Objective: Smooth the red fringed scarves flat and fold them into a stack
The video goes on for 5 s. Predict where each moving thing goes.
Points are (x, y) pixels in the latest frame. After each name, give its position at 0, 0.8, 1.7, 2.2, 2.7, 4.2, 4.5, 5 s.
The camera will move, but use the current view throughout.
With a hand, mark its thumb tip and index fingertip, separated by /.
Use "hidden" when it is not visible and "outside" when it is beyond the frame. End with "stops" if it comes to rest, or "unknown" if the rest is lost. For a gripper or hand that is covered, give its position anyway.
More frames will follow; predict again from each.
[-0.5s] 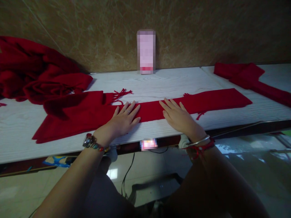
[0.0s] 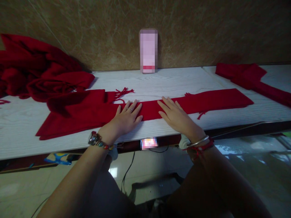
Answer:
right hand: (159, 112)/(156, 102) (164, 109)/(160, 101) (161, 111)/(158, 102) (171, 105)/(167, 97) (161, 111)/(155, 103) (193, 102)/(191, 96) (185, 103)/(181, 96) (165, 117)/(154, 112)

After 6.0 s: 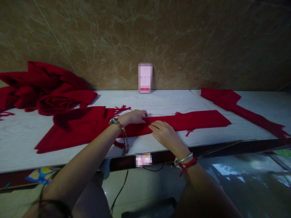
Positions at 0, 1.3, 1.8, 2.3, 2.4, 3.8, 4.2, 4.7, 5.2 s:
red fringed scarf: (145, 125) (149, 118) (192, 111) (173, 119) (166, 119) (126, 118) stops
left hand: (144, 123)/(147, 118) (153, 110)/(155, 111) (213, 90)/(217, 86) (201, 128)/(202, 115) (190, 127)/(193, 115) (132, 122)/(140, 112) (131, 126)/(140, 115) (132, 128)/(142, 116) (132, 129)/(142, 116)
right hand: (153, 130)/(148, 128) (161, 119)/(156, 118) (237, 96)/(230, 89) (225, 120)/(217, 114) (215, 121)/(208, 114) (172, 115)/(163, 110) (172, 124)/(166, 119) stops

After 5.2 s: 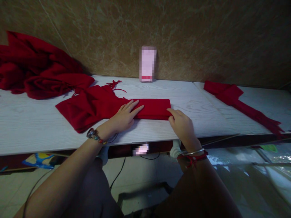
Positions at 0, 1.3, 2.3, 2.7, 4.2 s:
left hand: (131, 118)/(142, 106) (131, 118)/(142, 106) (132, 118)/(142, 105) (131, 118)/(143, 106) (141, 115)/(144, 108)
right hand: (172, 116)/(165, 110) (173, 120)/(166, 109) (159, 115)/(158, 98) (154, 114)/(152, 105) (155, 116)/(149, 110)

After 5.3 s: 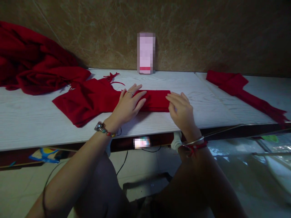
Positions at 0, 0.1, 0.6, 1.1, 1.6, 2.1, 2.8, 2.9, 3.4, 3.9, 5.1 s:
left hand: (144, 99)/(146, 93) (145, 98)/(146, 91) (146, 104)/(147, 95) (149, 110)/(148, 96) (149, 109)/(147, 96) (144, 110)/(150, 101) (143, 107)/(146, 109) (142, 108)/(145, 111) (140, 103)/(145, 106) (139, 101)/(144, 97) (140, 103)/(142, 96)
right hand: (171, 103)/(161, 98) (165, 99)/(159, 91) (168, 102)/(164, 93) (161, 109)/(153, 105) (164, 108)/(153, 104) (164, 111)/(154, 111) (162, 97)/(156, 91) (154, 101)/(151, 94) (161, 102)/(157, 95) (156, 93)/(151, 93) (155, 103)/(148, 98)

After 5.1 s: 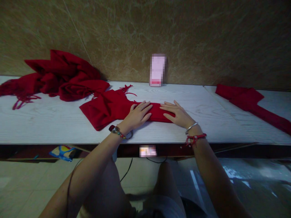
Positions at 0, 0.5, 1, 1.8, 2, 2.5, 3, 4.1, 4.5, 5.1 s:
red fringed scarf: (136, 111) (136, 111) (136, 111) (147, 111) (149, 110) (155, 112) (147, 116) (146, 116) (147, 115) (145, 117)
left hand: (150, 113)/(152, 106) (150, 115)/(149, 105) (151, 118)/(150, 105) (123, 98)/(120, 88) (113, 104)/(111, 96) (110, 111)/(109, 101) (66, 110)/(69, 100) (100, 104)/(101, 100) (97, 102)/(98, 99) (91, 124)/(96, 113)
right hand: (164, 114)/(157, 108) (172, 116)/(167, 106) (154, 113)/(151, 106) (175, 108)/(170, 101) (166, 110)/(161, 104) (191, 111)/(184, 105) (192, 111)/(185, 106) (153, 110)/(147, 108) (157, 109)/(149, 105) (159, 120)/(149, 116)

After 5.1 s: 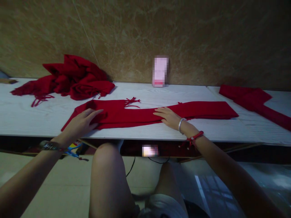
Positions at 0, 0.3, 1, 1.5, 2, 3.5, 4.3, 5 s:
left hand: (97, 121)/(102, 111) (97, 115)/(101, 104) (106, 115)/(112, 112) (120, 121)/(125, 109) (123, 120)/(131, 113) (127, 118)/(131, 113) (121, 118)/(133, 116) (124, 119)/(133, 114)

